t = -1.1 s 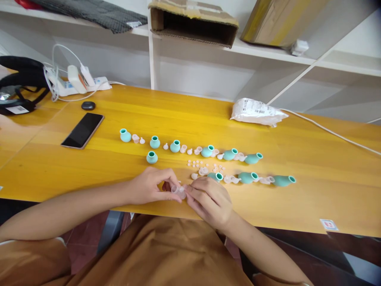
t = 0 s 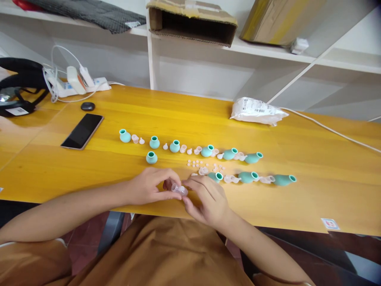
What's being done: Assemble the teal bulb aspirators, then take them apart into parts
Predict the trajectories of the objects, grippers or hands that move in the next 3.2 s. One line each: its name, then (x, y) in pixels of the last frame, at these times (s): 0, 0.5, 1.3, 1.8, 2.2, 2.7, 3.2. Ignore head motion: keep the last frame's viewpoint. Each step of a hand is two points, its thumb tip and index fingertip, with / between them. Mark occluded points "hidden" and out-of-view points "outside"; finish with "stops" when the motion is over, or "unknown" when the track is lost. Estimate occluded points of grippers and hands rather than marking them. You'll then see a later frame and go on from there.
translucent white pointed nozzle: (177, 189) (180, 192) (175, 183) stops
clear plastic connector with hinged cap: (184, 191) (187, 194) (200, 188) (199, 188) (194, 191) (188, 189) (186, 190)
left hand: (182, 199)/(179, 188) (179, 205)/(178, 191) (174, 185)/(182, 185) (180, 189)/(184, 181) (178, 191)/(176, 180) (179, 192)/(174, 180) (180, 192)/(170, 183)
right hand: (186, 195)/(182, 185) (184, 199)/(182, 190) (198, 187)/(198, 183) (198, 187)/(198, 184) (194, 191)/(193, 187) (191, 191)/(187, 188) (187, 191)/(184, 188)

